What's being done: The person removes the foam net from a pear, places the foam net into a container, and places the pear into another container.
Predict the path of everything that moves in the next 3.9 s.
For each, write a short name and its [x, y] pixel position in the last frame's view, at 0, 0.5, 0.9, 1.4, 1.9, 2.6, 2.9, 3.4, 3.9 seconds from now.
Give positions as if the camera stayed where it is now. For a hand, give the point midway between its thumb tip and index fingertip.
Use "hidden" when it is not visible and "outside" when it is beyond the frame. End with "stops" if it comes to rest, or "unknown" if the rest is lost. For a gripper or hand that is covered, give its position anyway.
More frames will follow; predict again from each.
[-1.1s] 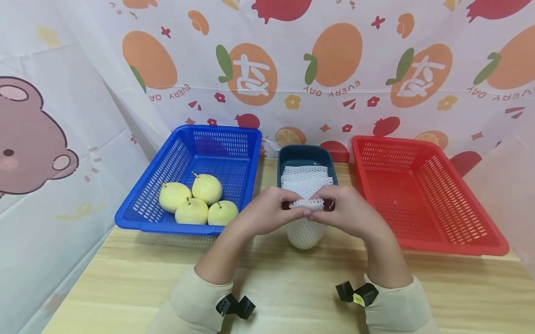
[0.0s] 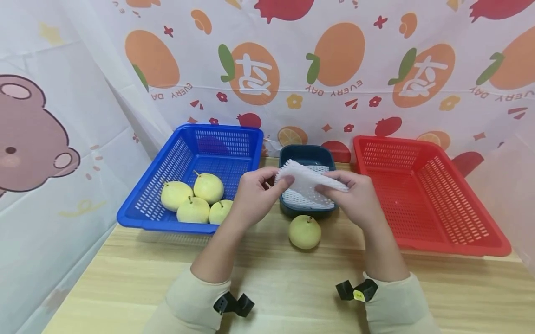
white foam net: [308, 179] [320, 166] [315, 157] [320, 158] [304, 160] [303, 159] [303, 158] [302, 165] [307, 166]
left hand: [278, 179] [282, 181] [285, 194] [285, 196] [286, 199] [287, 201] [286, 202] [293, 205] [297, 216]
right hand: [304, 182] [321, 164] [313, 154] [317, 152] [302, 156] [301, 156] [301, 156] [297, 160] [296, 173]

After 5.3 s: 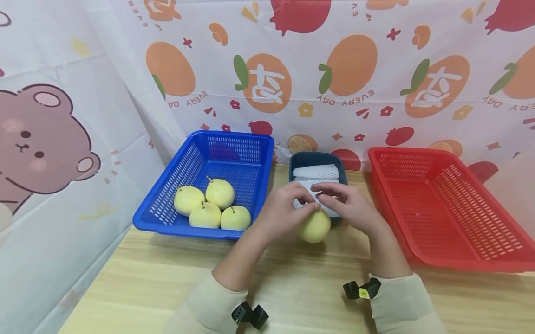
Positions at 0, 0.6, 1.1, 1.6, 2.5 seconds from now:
yellow pear: [313, 225] [304, 201] [301, 190] [251, 168] [246, 182]
left hand: [303, 206] [293, 180] [297, 182] [248, 160] [239, 175]
right hand: [302, 193] [288, 195] [287, 189] [257, 207] [243, 226]

